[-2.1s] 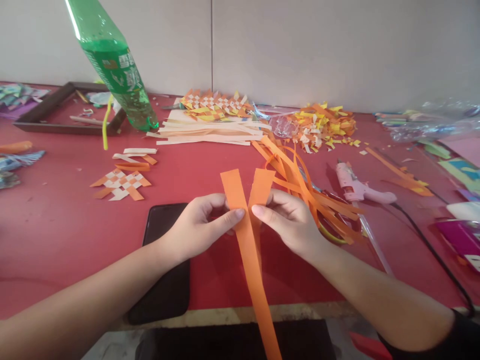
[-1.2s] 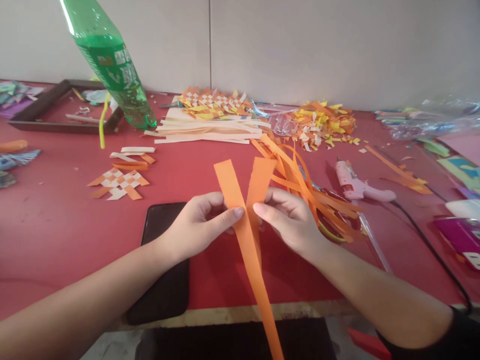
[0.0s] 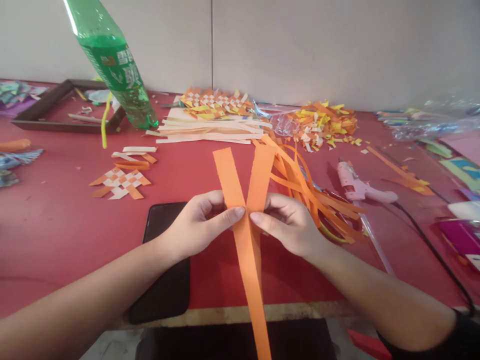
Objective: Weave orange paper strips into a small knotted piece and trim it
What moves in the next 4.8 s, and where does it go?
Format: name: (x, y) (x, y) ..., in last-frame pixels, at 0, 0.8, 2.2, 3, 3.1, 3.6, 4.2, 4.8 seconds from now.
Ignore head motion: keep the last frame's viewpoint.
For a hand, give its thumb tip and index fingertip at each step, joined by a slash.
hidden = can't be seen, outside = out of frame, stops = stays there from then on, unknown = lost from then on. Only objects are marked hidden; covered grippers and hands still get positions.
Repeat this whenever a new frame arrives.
orange paper strip: (247, 255) (244, 255) (247, 246) (248, 242) (244, 242) (244, 237) (242, 230) (243, 224)
orange paper strip: (257, 250) (255, 250) (257, 241) (257, 239) (254, 232) (256, 235) (257, 230) (258, 221)
left hand: (246, 206)/(253, 203) (246, 208)/(247, 211) (248, 210)/(257, 207) (250, 217)/(263, 212) (252, 221)/(267, 214) (247, 212)/(257, 209) (249, 217)/(259, 217) (253, 222)/(252, 231)
right hand: (251, 214)/(246, 215) (249, 218)/(243, 218) (252, 212)/(249, 214) (252, 212)/(252, 217) (253, 210)/(254, 219) (251, 214)/(252, 219) (248, 215)/(258, 227) (256, 213)/(252, 222)

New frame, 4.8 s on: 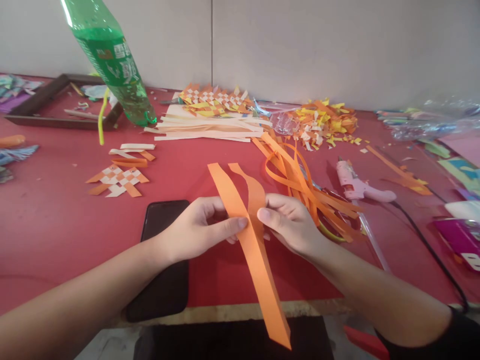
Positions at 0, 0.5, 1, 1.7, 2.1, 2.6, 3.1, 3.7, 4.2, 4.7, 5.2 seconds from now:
orange paper strip: (241, 222) (239, 215) (234, 205) (232, 203) (230, 199) (229, 198) (227, 193) (225, 189) stops
orange paper strip: (257, 220) (258, 208) (253, 200) (251, 198) (254, 195) (252, 194) (254, 187) (247, 188) (247, 187) (248, 186) (243, 179)
left hand: (252, 221)/(250, 229) (247, 211)/(246, 214) (252, 215)/(253, 215) (252, 218)/(255, 218) (250, 212)/(255, 208) (253, 221)/(255, 217) (254, 222)/(256, 218) (252, 217)/(256, 214) (252, 217)/(257, 208) (249, 216)/(255, 207) (253, 222)/(255, 226)
right hand: (255, 211)/(251, 220) (251, 206)/(258, 219) (250, 211)/(256, 223) (249, 210)/(255, 221) (252, 206)/(261, 219) (251, 212)/(253, 219) (251, 207)/(260, 217) (250, 213)/(257, 225) (249, 211)/(262, 226) (250, 210)/(266, 225) (251, 213)/(254, 222)

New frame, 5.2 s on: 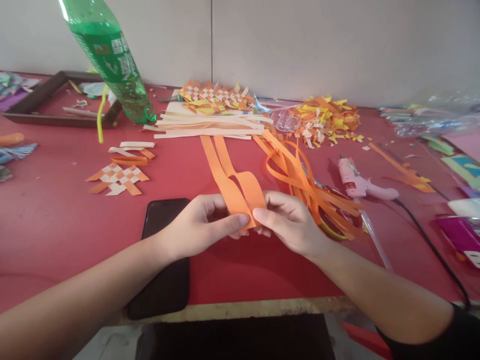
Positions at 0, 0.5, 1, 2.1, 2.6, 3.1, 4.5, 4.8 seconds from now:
orange paper strip: (225, 184) (220, 180) (210, 174) (232, 177) (261, 187) (248, 203) (248, 203) (250, 200)
orange paper strip: (245, 177) (245, 172) hidden (236, 182) stops
left hand: (255, 220)/(256, 225) (246, 208)/(250, 209) (241, 202)/(246, 203) (203, 160)/(199, 164) (230, 189)/(222, 188) (241, 202)/(234, 196) (234, 207)/(242, 203) (232, 205)/(243, 202)
right hand: (252, 211)/(255, 220) (262, 199)/(270, 213) unknown

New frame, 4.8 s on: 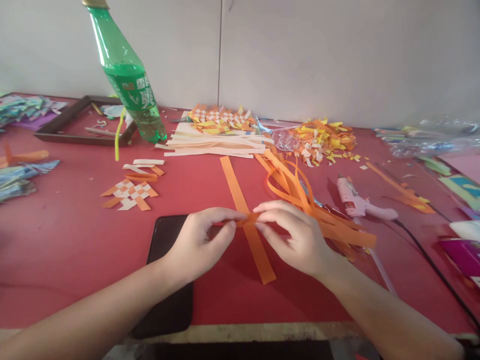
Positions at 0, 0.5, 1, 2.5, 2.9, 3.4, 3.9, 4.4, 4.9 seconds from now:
orange paper strip: (253, 218) (254, 217) (283, 217) (297, 213) (298, 219) (296, 213) (296, 206) (297, 213) (293, 215)
left hand: (236, 223)/(246, 220) (242, 223)/(240, 216) (246, 225)/(241, 214) (247, 225)/(239, 227) (250, 234)/(244, 222) (245, 221)/(229, 216) (244, 217)/(236, 213) (252, 230)/(243, 216) (247, 229)/(230, 216)
right hand: (261, 223)/(258, 223) (262, 222)/(259, 223) (245, 243)/(240, 233) (259, 221)/(267, 236) (254, 230)/(262, 240) (258, 219)/(267, 234) (264, 211)/(267, 221) (258, 220)/(265, 233) (254, 222)/(263, 235)

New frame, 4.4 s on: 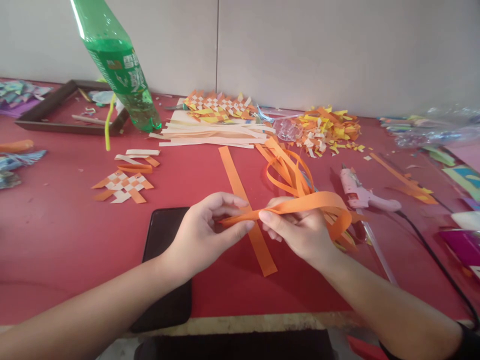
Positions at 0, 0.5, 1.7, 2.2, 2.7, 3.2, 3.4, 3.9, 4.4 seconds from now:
orange paper strip: (300, 204) (296, 206) (288, 198) (281, 204) (281, 204) (279, 204) (279, 207) (270, 207) (267, 206)
left hand: (253, 222)/(243, 208) (247, 221)/(229, 208) (248, 214)/(242, 220) (252, 226)/(250, 235) (253, 224)/(251, 235) (254, 229)/(249, 238) (255, 234)/(251, 240) (253, 231)/(252, 242) (254, 230)/(251, 242)
right hand: (259, 212)/(266, 226) (255, 214)/(264, 227) (261, 210)/(264, 217) (254, 223)/(261, 228) (256, 222)/(261, 224) (256, 222)/(262, 224) (254, 225)/(264, 233) (256, 224)/(262, 227) (265, 211)/(270, 215)

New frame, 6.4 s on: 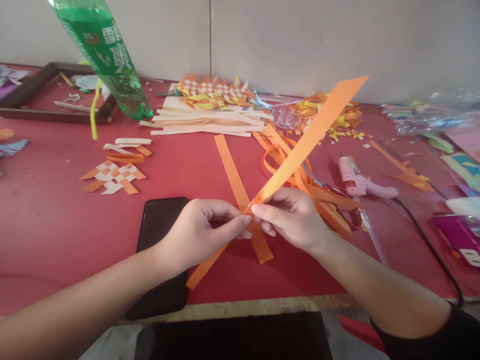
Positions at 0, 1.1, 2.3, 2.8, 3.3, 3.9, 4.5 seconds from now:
orange paper strip: (259, 198) (253, 211) (248, 218) (247, 225) (244, 225) (241, 231) (235, 238)
left hand: (252, 217)/(249, 234) (253, 226)/(255, 240) (255, 225)/(254, 243) (258, 228)/(259, 244) (256, 221)/(257, 236) (254, 223)/(255, 243) (252, 219)/(253, 241)

